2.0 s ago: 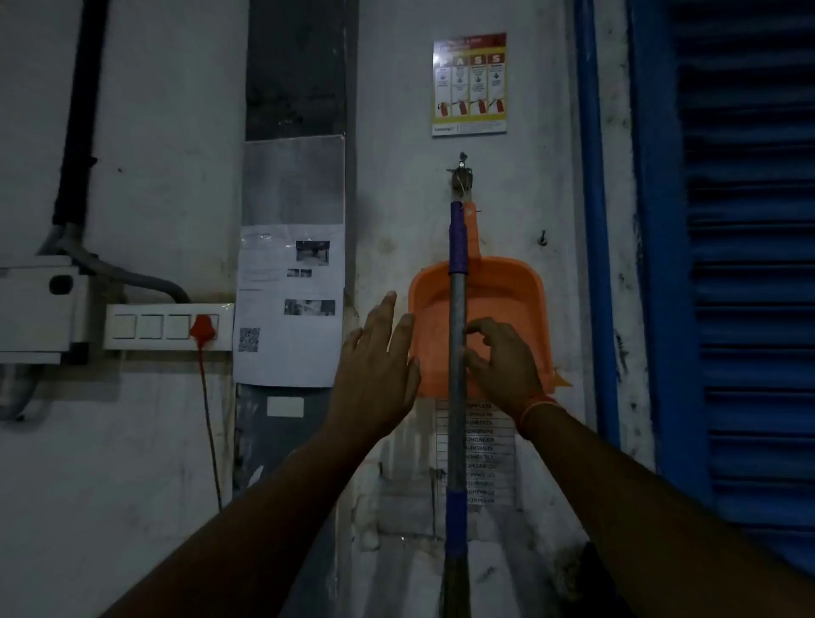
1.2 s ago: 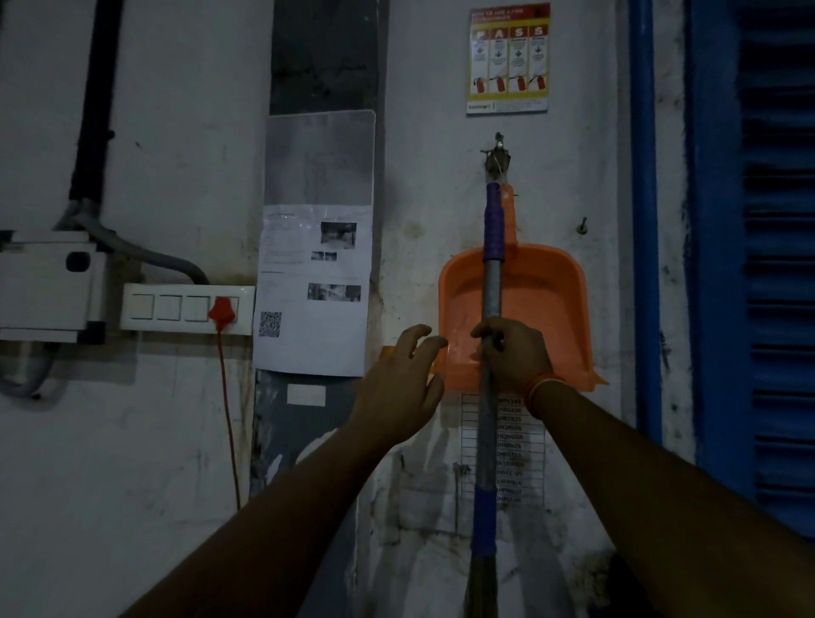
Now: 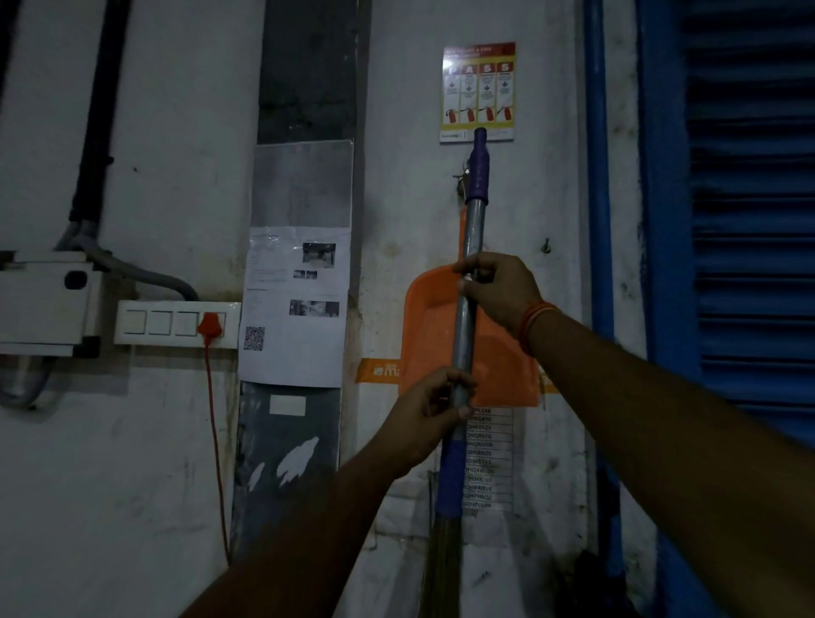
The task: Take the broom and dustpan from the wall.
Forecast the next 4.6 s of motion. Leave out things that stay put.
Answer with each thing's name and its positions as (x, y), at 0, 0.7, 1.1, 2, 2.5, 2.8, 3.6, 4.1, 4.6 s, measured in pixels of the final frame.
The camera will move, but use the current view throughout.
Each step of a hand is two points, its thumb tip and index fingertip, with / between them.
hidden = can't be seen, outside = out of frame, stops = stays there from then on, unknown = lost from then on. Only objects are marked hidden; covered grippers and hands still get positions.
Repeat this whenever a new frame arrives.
grass broom with metal and purple handle: (451, 479) (464, 427) (476, 417) (510, 387) (518, 445) (531, 497) (523, 523) (576, 454) (649, 377)
left hand: (467, 409)/(474, 386) (470, 359)/(473, 332) (484, 351)/(488, 323) (477, 487)/(464, 468) (459, 518)/(474, 511) (443, 532)/(463, 530) (431, 460)/(451, 461) (471, 391)/(476, 355) (498, 313)/(496, 284)
right hand: (462, 284)/(455, 268) (509, 382)/(500, 365) (470, 452)/(461, 428) (493, 416)/(490, 403) (522, 466)/(512, 452) (520, 531)/(501, 518) (501, 523)/(487, 517) (556, 430)/(544, 415) (621, 348)/(608, 331)

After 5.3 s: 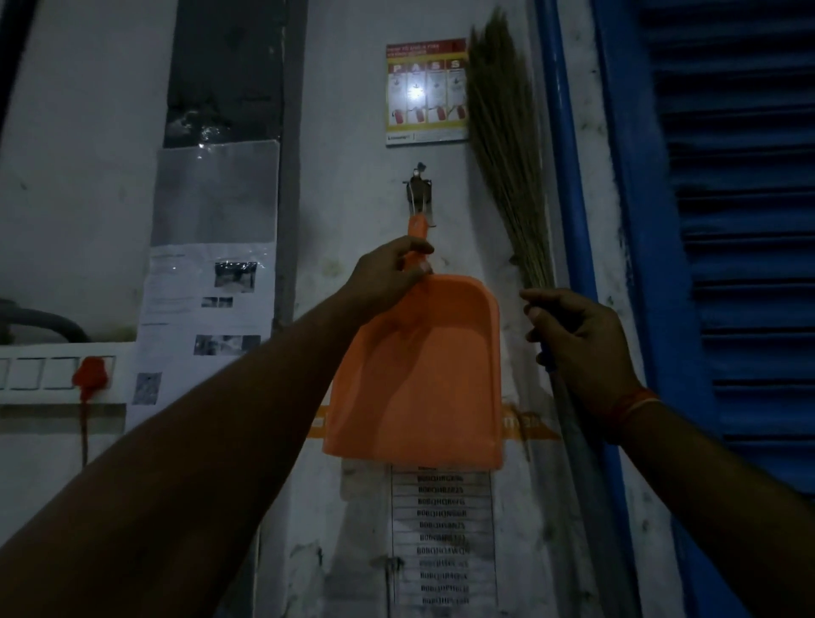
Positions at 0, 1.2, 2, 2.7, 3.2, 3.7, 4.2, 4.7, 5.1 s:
grass broom with metal and purple handle: (553, 338) (573, 357) (528, 562) outside outside outside outside outside outside
orange plastic dustpan: (418, 366) (431, 348) (341, 393) (335, 449) (330, 507) (339, 526) (327, 546) (273, 577) (226, 592)
left hand: (427, 262)/(432, 246) (402, 244)/(395, 220) (233, 427)/(178, 402) unknown
right hand: (537, 309)/(526, 294) (561, 331)/(547, 314) (492, 537)/(494, 496) outside/(450, 554) outside outside outside/(439, 616) outside outside

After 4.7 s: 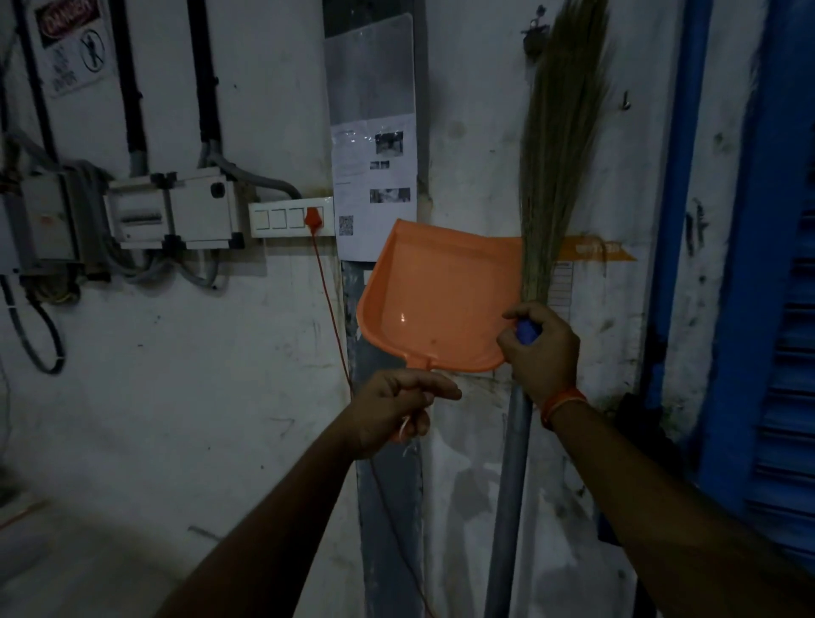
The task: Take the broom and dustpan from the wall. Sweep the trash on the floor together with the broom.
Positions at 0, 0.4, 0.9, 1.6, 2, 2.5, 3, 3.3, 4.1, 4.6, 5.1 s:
grass broom with metal and purple handle: (527, 334) (510, 342) (436, 360) (214, 503) (111, 610) outside outside outside outside outside outside
orange plastic dustpan: (439, 299) (420, 303) (286, 331) outside outside outside outside outside outside outside outside
left hand: (429, 394)/(449, 388) (410, 407)/(438, 388) (313, 453)/(343, 437) outside outside outside outside outside outside outside outside
right hand: (508, 334)/(504, 317) (489, 334)/(487, 325) (413, 347)/(411, 345) (186, 501)/(184, 496) outside/(74, 603) outside outside outside outside outside outside

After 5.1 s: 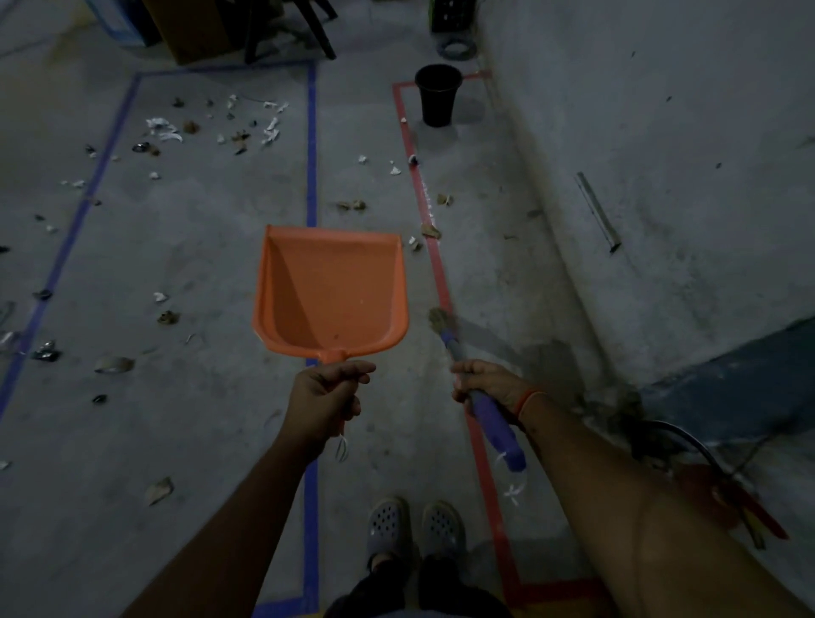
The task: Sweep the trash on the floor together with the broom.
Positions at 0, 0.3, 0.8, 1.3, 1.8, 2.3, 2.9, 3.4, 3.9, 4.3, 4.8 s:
grass broom with metal and purple handle: (450, 339) (452, 339) (468, 330) (456, 349) (392, 385) (358, 348) (282, 367) (368, 276) (314, 284) (358, 234) (344, 252)
orange plastic dustpan: (331, 293) (333, 301) (328, 314) (311, 337) (272, 357) (223, 364) (155, 338) (187, 276) (202, 240) (221, 221) (210, 224)
pile of crumpled paper and cardboard scraps: (343, 280) (343, 280) (343, 280) (343, 280) (343, 280) (343, 280) (343, 280) (343, 280) (290, 239) hidden hidden
left hand: (348, 381)/(369, 369) (349, 388)/(369, 376) (344, 402)/(366, 388) (336, 419)/(354, 402) (301, 437)/(318, 417) (257, 444)/(273, 423) (187, 419)/(203, 400) (217, 350)/(230, 334) (228, 306)/(240, 292) (246, 286)/(259, 271) (235, 286)/(248, 272)
right hand: (459, 388)/(452, 372) (460, 405)/(453, 391) (463, 413)/(459, 401) (478, 443)/(472, 424) (446, 460)/(440, 449) (423, 436)/(410, 409) (354, 429)/(344, 405) (398, 348)/(398, 333) (362, 334)/(360, 323) (396, 303)/(395, 287) (381, 304)/(379, 294)

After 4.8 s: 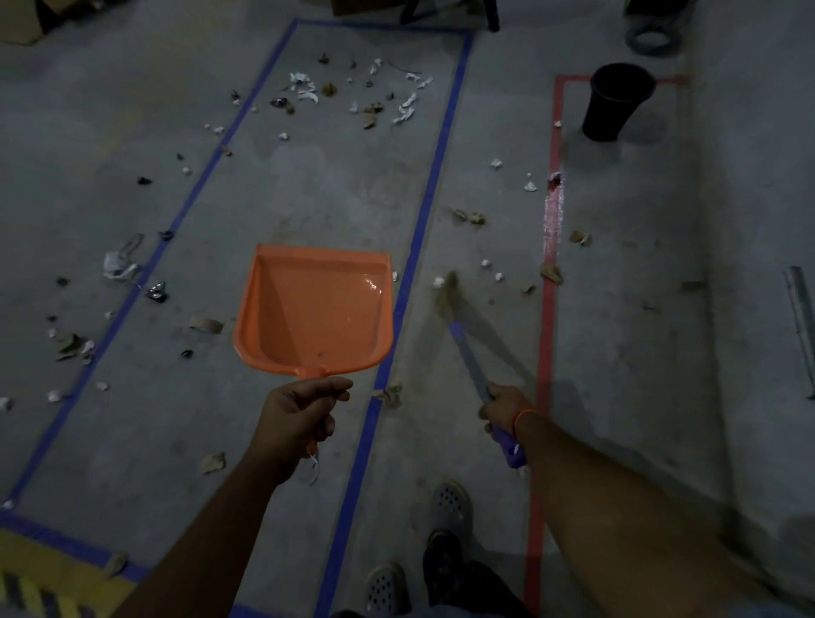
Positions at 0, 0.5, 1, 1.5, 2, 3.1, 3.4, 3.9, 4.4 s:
grass broom with metal and purple handle: (457, 331) (431, 296) (571, 318) (444, 270) (622, 245) (626, 184) (563, 175) (462, 121) (560, 119)
orange plastic dustpan: (316, 311) (350, 284) (401, 248) (409, 174) (476, 130) (499, 58) (466, 38) outside outside
left hand: (325, 399)/(344, 385) (356, 375)/(374, 362) (397, 338)/(417, 327) (401, 254)/(421, 245) (459, 206)/(479, 197) (496, 134)/(513, 122) (463, 109)/(478, 99) (429, 65)/(444, 51) (429, 53)/(442, 42)
right hand: (485, 418)/(485, 396) (486, 404)/(483, 369) (568, 402)/(568, 394) (509, 347)/(500, 320) (612, 327)/(613, 319) (626, 247)/(624, 243) (571, 225)/(567, 225) (517, 177)/(508, 163) (560, 167)/(563, 171)

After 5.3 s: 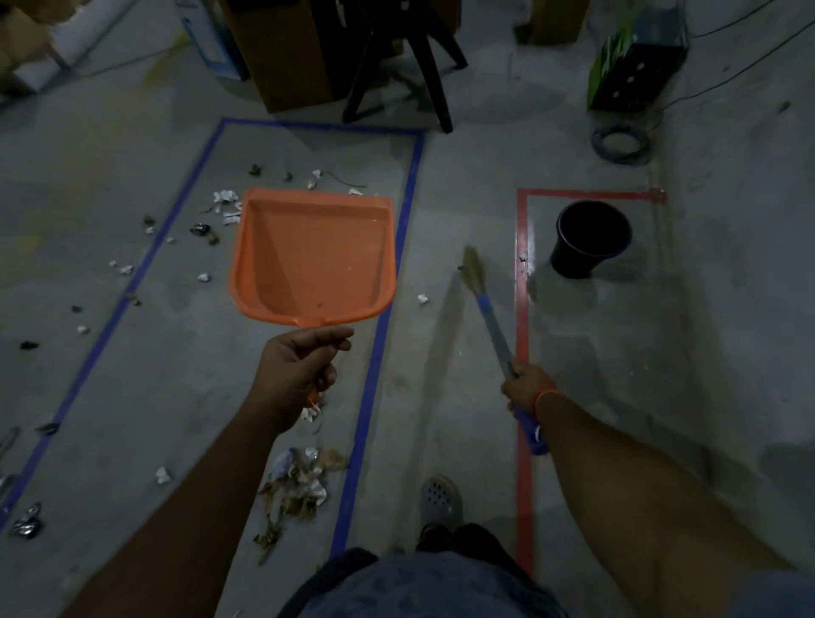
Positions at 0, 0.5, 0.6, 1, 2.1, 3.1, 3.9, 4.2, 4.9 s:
grass broom with metal and purple handle: (484, 303) (393, 309) (377, 296) (443, 211) (394, 163) (350, 130) (319, 131) (344, 90) (307, 126)
orange plastic dustpan: (315, 257) (311, 206) (313, 190) (314, 131) (307, 41) (204, 24) outside outside outside
left hand: (327, 349)/(346, 333) (323, 293)/(340, 277) (323, 274)/(339, 259) (325, 208)/(340, 191) (334, 112)/(342, 95) (248, 85)/(251, 68) (260, 48)/(261, 37) (262, 41)/(262, 26) (253, 45)/(253, 31)
right hand: (506, 390)/(509, 365) (456, 379)/(444, 355) (450, 368)/(435, 345) (489, 294)/(478, 276) (455, 213)/(442, 200) (413, 164)/(402, 154) (399, 128)/(379, 130) (405, 107)/(392, 105) (379, 117)/(358, 121)

